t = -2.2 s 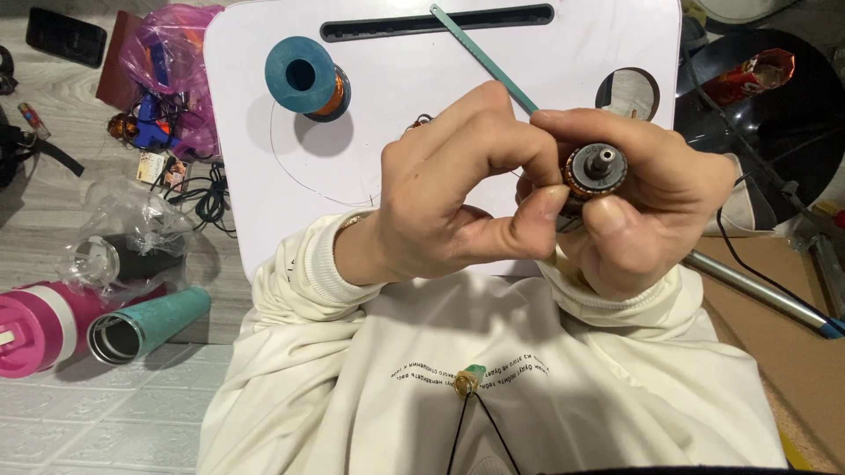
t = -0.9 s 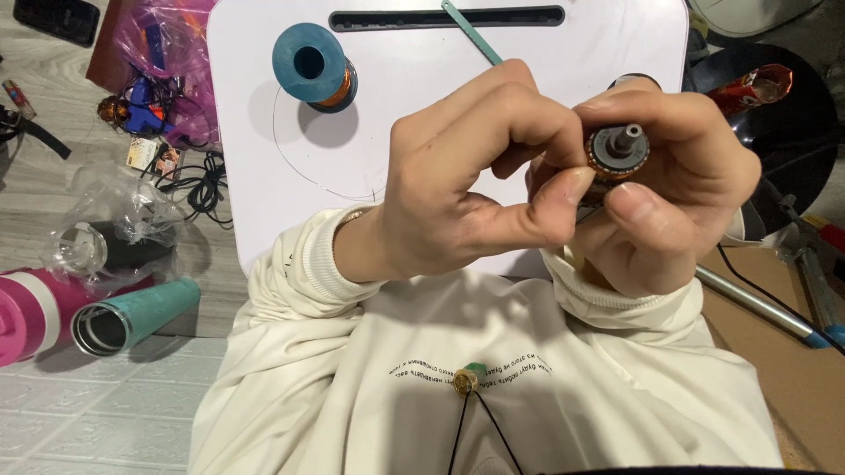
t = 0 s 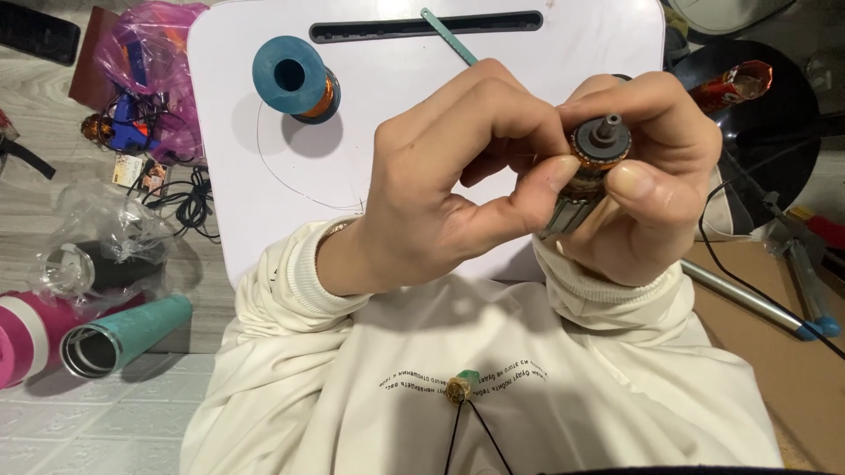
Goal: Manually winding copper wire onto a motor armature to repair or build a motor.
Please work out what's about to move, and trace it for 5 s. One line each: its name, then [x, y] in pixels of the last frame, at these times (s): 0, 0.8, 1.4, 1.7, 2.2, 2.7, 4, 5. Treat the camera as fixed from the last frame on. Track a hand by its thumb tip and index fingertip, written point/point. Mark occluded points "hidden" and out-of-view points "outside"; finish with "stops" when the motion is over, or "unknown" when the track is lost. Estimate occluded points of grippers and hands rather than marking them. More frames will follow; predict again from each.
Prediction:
thin copper wire strand: [570, 156] [558, 147] [563, 155] [562, 166] [559, 163] [561, 171] [565, 171] [572, 181]
left hand: [567, 171]/[554, 157] [551, 164]/[538, 149] [557, 171]/[542, 148] [560, 175]/[541, 159] [555, 176]/[538, 155] [559, 181]/[541, 161] [562, 181]/[546, 170] [572, 185]/[555, 174]
right hand: [624, 177]/[587, 123] [600, 178]/[566, 74] [598, 182]/[546, 95] [600, 186]/[549, 102] [599, 191]/[547, 94] [606, 193]/[557, 107] [605, 189]/[557, 114] [590, 192]/[566, 127]

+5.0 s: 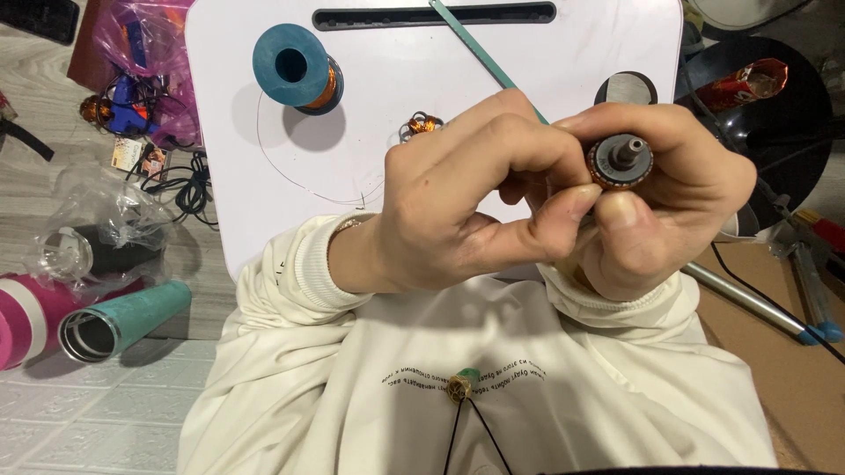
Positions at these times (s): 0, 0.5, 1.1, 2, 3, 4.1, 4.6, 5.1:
motor armature with copper windings: [617, 166] [594, 147] [602, 143] [610, 160] [615, 169] [596, 150] [601, 164] [606, 170]
thin copper wire strand: [591, 185] [567, 164] [580, 155] [586, 174] [590, 190] [574, 165] [578, 181] [581, 188]
left hand: [591, 189]/[575, 177] [568, 177]/[550, 155] [577, 167]/[561, 150] [586, 184]/[571, 167] [590, 199]/[570, 180] [572, 176]/[556, 160] [577, 192]/[559, 178] [583, 198]/[566, 184]
right hand: [608, 196]/[584, 128] [579, 187]/[627, 115] [622, 181]/[618, 109] [628, 188]/[643, 131] [616, 201]/[632, 140] [609, 193]/[579, 105] [613, 198]/[614, 139] [602, 199]/[617, 139]

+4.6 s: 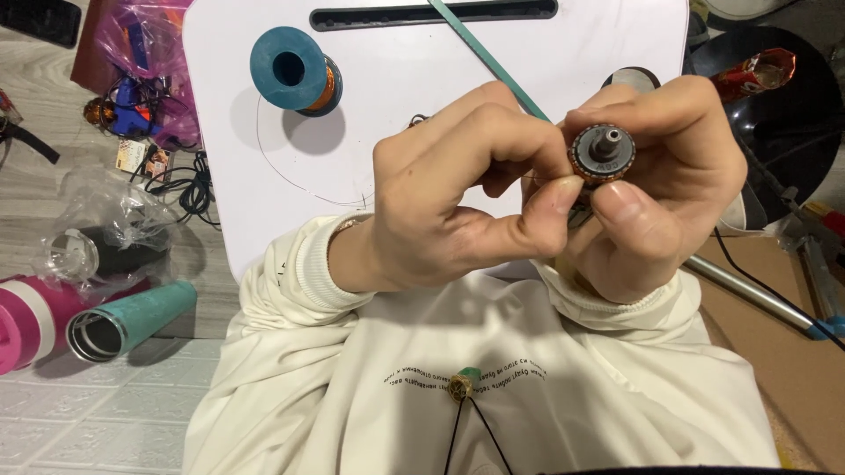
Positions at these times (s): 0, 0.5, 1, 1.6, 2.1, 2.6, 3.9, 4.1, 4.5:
left hand: [574, 188]/[555, 174] [580, 193]/[561, 180] [574, 192]/[553, 178] [582, 203]/[559, 181] [575, 197]/[552, 178] [571, 187]/[546, 167] [577, 196]/[553, 178] stops
right hand: [612, 193]/[613, 132] [599, 194]/[615, 132] [608, 198]/[609, 135] [606, 199]/[610, 138] [608, 197]/[599, 141] [605, 194]/[571, 107] [600, 205]/[559, 106] [609, 205]/[555, 101] [608, 200]/[558, 110]

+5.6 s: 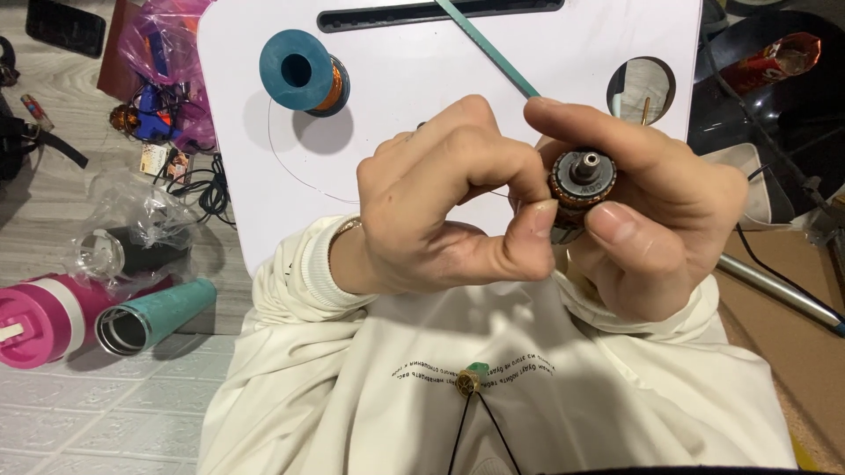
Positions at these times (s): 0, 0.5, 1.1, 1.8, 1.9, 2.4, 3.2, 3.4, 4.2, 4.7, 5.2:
motor armature with copper windings: [581, 185] [587, 179] [585, 182] [594, 178] [595, 172] [594, 160] [595, 178] [598, 180] [589, 175] [590, 187] [593, 193]
thin copper wire strand: [551, 199] [556, 189] [553, 200] [561, 200] [569, 195] [567, 183] [561, 190] [563, 192] [553, 190] [555, 203] [557, 209]
left hand: [557, 203]/[534, 182] [560, 191]/[539, 173] [556, 196]/[540, 182] [577, 214]/[544, 187] [567, 191]/[550, 176] [561, 189]/[545, 176] [561, 196]/[538, 186] [564, 196]/[541, 185] [546, 200]/[529, 189] [558, 205]/[534, 195] [557, 209]/[536, 202]
right hand: [603, 221]/[560, 115] [595, 214]/[580, 100] [596, 219]/[565, 117] [601, 219]/[576, 112] [601, 210]/[573, 103] [596, 195]/[604, 80] [599, 212]/[580, 100] [599, 210]/[586, 110] [604, 207]/[572, 108] [592, 214]/[554, 127] [597, 224]/[558, 139]

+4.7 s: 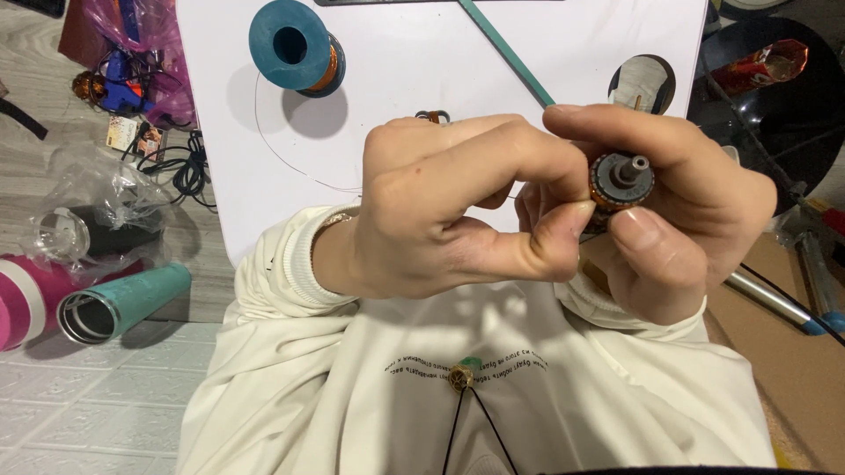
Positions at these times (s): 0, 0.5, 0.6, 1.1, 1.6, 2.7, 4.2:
motor armature with copper windings: [618, 185] [620, 191] [620, 191] [642, 197] [634, 202] [622, 206] [620, 192]
thin copper wire strand: [589, 201] [591, 207] [591, 207] [596, 207] [592, 196] [584, 194] [578, 185]
left hand: [589, 203]/[570, 192] [588, 207]/[571, 199] [588, 207]/[571, 199] [601, 207]/[577, 202] [583, 204]/[567, 194] [577, 203]/[564, 187] [564, 201]/[552, 182]
right hand: [619, 213]/[582, 120] [623, 224]/[586, 132] [621, 224]/[587, 134] [606, 219]/[602, 142] [652, 237]/[595, 122] [649, 234]/[586, 129] [585, 227]/[665, 144]

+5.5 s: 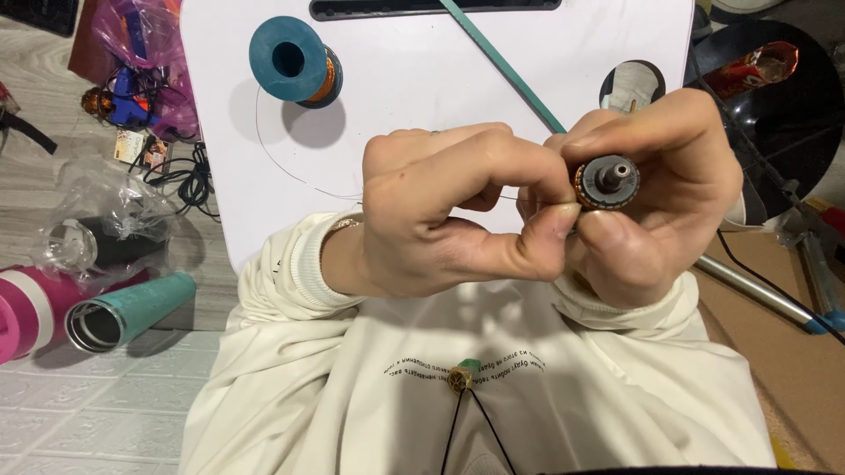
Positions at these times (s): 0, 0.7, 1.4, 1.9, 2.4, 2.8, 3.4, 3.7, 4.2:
motor armature with copper windings: [606, 185] [608, 189] [601, 183] [595, 177] [587, 161] [584, 137] [594, 146] [598, 149] [594, 159]
thin copper wire strand: [574, 203] [580, 206] [571, 192] [567, 185] [559, 169] [555, 147] [567, 150] [571, 158] [566, 168]
left hand: [568, 211]/[553, 200] [576, 213]/[558, 204] [559, 202]/[546, 186] [554, 199]/[541, 181] [543, 191]/[534, 171] [544, 172]/[530, 155] [553, 176]/[542, 160] [559, 183]/[547, 163] [552, 191]/[538, 172]
right hand: [589, 213]/[603, 149] [605, 217]/[607, 151] [622, 208]/[593, 149] [617, 199]/[594, 139] [597, 189]/[607, 134] [603, 166]/[598, 113] [615, 168]/[608, 123] [609, 172]/[608, 125] [615, 186]/[591, 138]

